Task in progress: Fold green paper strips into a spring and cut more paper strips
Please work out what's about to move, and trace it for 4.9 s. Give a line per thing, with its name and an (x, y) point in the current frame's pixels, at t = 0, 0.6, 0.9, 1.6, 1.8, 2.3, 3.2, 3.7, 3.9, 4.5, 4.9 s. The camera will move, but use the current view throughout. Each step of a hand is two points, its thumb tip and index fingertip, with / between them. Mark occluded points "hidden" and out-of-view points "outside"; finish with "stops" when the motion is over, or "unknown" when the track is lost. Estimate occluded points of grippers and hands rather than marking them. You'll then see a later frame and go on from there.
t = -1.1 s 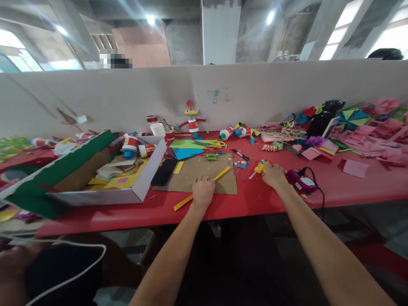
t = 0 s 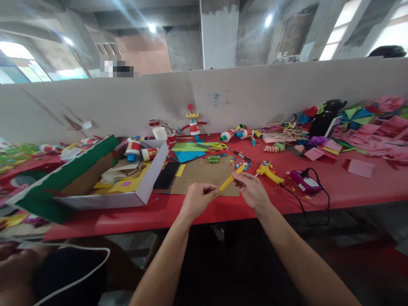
yellow hot glue gun: (267, 172) (267, 172) (267, 172) (267, 172) (267, 172) (267, 172) (264, 171) (238, 184) (235, 184) (231, 183) (235, 177)
long yellow paper strip: (222, 187) (214, 189) (221, 187) (211, 203) (212, 191) (201, 183) (212, 188) stops
left hand: (218, 191)/(220, 192) (216, 193)/(219, 189) (219, 191)/(222, 191) (218, 192)/(218, 195) (209, 179)/(210, 179) (186, 186)/(179, 176) (210, 191)/(211, 191) stops
right hand: (234, 175)/(235, 175) (224, 184)/(223, 186) (224, 187)/(224, 190) (253, 164)/(253, 168) (228, 184)/(227, 181) (218, 182)/(214, 182) (269, 177)/(270, 170) (236, 191)/(234, 185) (233, 191)/(232, 188) (229, 189)/(230, 184) (233, 184)/(235, 182)

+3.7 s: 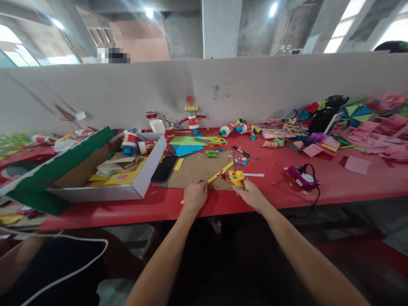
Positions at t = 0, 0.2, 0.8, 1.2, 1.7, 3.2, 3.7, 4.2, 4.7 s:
yellow hot glue gun: (237, 178) (233, 178) (229, 177) (233, 171) (241, 164) (263, 171) stops
long yellow paper strip: (209, 181) (209, 181) (210, 180) (209, 181) (209, 180) (225, 181) (225, 187) (222, 187) (221, 186)
left hand: (207, 184)/(209, 185) (207, 183)/(209, 185) (206, 184)/(208, 186) (207, 183)/(208, 185) (207, 183)/(208, 184) (216, 188)/(218, 191) (216, 196)/(217, 199) (208, 198)/(207, 202) (209, 196)/(211, 200)
right hand: (234, 185)/(232, 180) (231, 185)/(229, 182) (226, 183)/(227, 178) (231, 178)/(233, 177) (238, 169)/(241, 169) (219, 186)/(216, 183) (225, 184)/(225, 182) (266, 157)/(267, 159) (214, 191)/(214, 192)

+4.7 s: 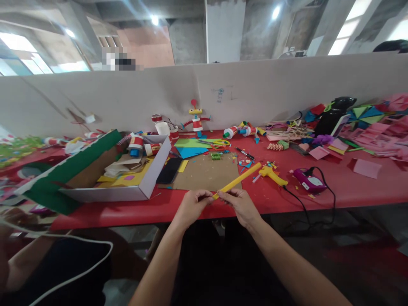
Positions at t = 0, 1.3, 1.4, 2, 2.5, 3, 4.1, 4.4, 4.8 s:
long yellow paper strip: (226, 188) (212, 193) (218, 192) (220, 192) (214, 191) (187, 197) (202, 176) (206, 171) (208, 164)
left hand: (214, 198)/(216, 202) (217, 191)/(215, 192) (208, 190)/(205, 192) (182, 190)/(176, 193) (193, 189)/(192, 184) (197, 190)/(198, 189) (174, 183)/(171, 183) (181, 176)/(176, 175) (190, 166)/(185, 164)
right hand: (219, 193)/(219, 194) (235, 192)/(237, 188) (241, 191)/(242, 188) (251, 191)/(254, 189) (249, 191)/(251, 188) (270, 183)/(267, 190) (263, 168)/(262, 165) (271, 179)/(272, 173) (276, 176)/(271, 164)

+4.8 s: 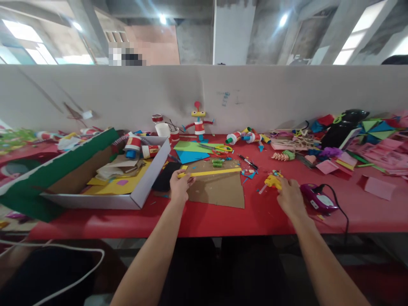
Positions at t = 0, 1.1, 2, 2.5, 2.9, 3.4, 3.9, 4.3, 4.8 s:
red and yellow scissors: (217, 149) (217, 149) (212, 146) (228, 140) (234, 144) (219, 148) (212, 146) (215, 149) (215, 149)
light green paper sheet: (193, 148) (193, 148) (193, 148) (198, 148) (198, 147) (192, 113) (205, 189) (209, 209) (212, 202)
left hand: (190, 174)/(184, 171) (205, 176)/(206, 175) (199, 168)/(201, 168) (206, 155)/(209, 151) (209, 152)/(211, 154) (187, 112)/(192, 110) (234, 198)/(238, 190) (242, 217)/(244, 210) (177, 215)/(183, 212)
right hand: (283, 190)/(278, 176) (228, 153)/(225, 151) (219, 151)/(219, 145) (232, 143)/(232, 139) (240, 149)/(240, 145) (225, 152)/(222, 149) (224, 144)/(222, 146) (246, 226)/(238, 203) (249, 210)/(241, 208)

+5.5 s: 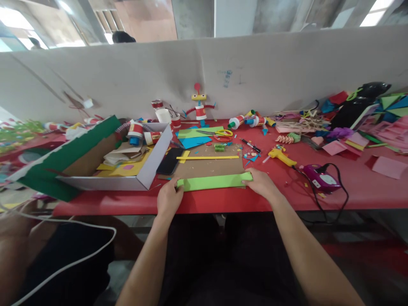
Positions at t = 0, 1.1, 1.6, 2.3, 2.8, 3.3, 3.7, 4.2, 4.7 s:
light green paper sheet: (214, 181) (214, 178) (215, 174) (213, 175) (212, 175) (212, 176) (216, 174) (227, 168) (217, 185)
left hand: (181, 186)/(181, 178) (178, 178)/(174, 174) (184, 180)/(192, 177) (207, 187)/(209, 178) (213, 195)/(209, 179) (184, 192)/(180, 184) (202, 181)/(201, 172) (220, 182)/(218, 178) (208, 200)/(209, 194)
right hand: (244, 181)/(244, 172) (246, 173)/(248, 169) (242, 167)/(239, 158) (229, 179)/(221, 171) (232, 183)/(232, 171) (237, 182)/(240, 169) (237, 182)/(239, 169) (228, 176)/(226, 173) (252, 155)/(253, 157)

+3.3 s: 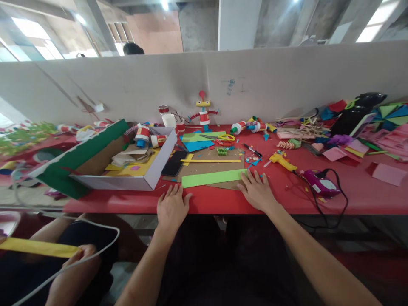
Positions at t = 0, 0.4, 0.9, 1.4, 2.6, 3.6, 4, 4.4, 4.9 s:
red and yellow scissors: (218, 138) (218, 138) (218, 138) (218, 138) (218, 138) (213, 128) (230, 134) (228, 152) (224, 152)
light green paper sheet: (215, 178) (219, 176) (228, 170) (219, 186) (195, 136) (193, 137) (192, 131) (191, 132) (189, 133)
left hand: (188, 192)/(184, 185) (204, 183)/(204, 174) (223, 183)/(221, 179) (211, 201)/(211, 195) (201, 142)/(198, 140) (198, 143)/(191, 136) (198, 135)/(189, 129) stops
right hand: (239, 185)/(241, 173) (239, 184)/(241, 172) (231, 177)/(229, 175) (253, 158)/(255, 160) (229, 155)/(226, 155) (221, 131)/(215, 123) (238, 136)/(231, 142) (231, 155)/(224, 157) (231, 155)/(222, 160)

